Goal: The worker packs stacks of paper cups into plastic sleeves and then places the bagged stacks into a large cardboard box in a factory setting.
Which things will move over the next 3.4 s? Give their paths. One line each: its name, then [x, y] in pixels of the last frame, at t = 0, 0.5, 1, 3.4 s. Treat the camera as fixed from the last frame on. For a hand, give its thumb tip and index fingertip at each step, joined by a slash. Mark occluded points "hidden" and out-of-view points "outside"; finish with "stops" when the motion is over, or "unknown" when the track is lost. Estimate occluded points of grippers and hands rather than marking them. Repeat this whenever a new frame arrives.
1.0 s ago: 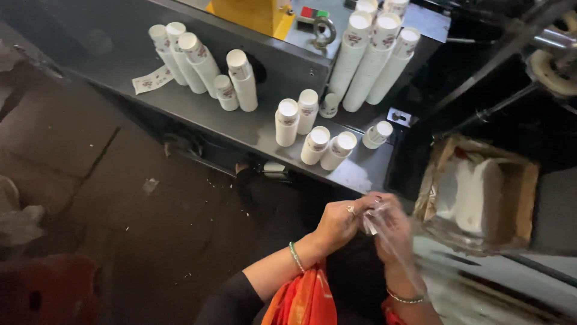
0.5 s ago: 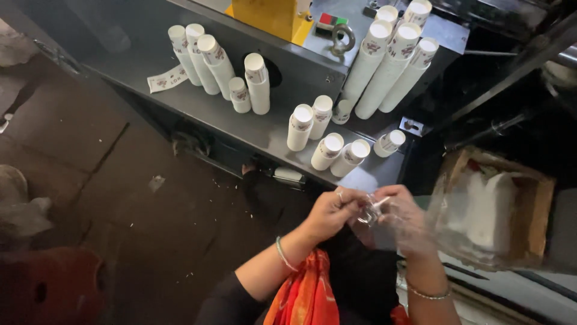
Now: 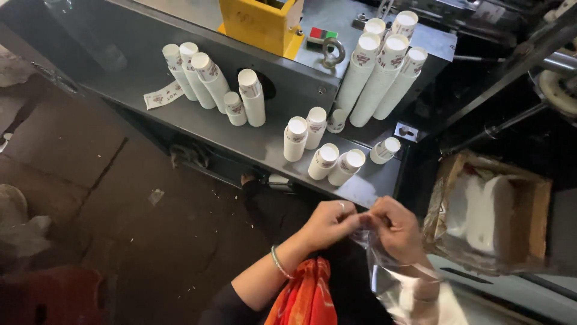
clear plastic sleeve: [395, 275] [369, 176] [316, 188] outside
short stack of white paper cups: [347, 167] [347, 167] [322, 197] outside
left hand: [361, 219]/[356, 224] [335, 176]/[341, 175] [327, 196]/[327, 189] [442, 144]/[442, 143]
right hand: [367, 215]/[370, 217] [367, 159]/[366, 159] [343, 176]/[348, 177] outside

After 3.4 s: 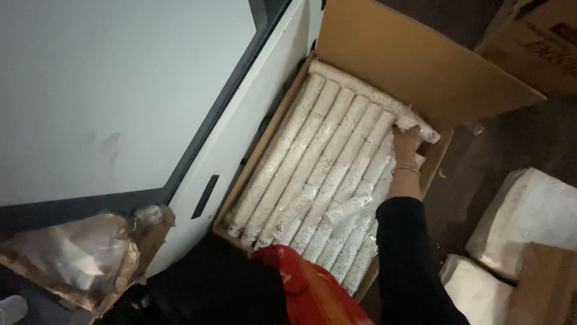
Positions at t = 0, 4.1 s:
right hand: [393, 125]/[411, 121] [393, 154]/[405, 140]

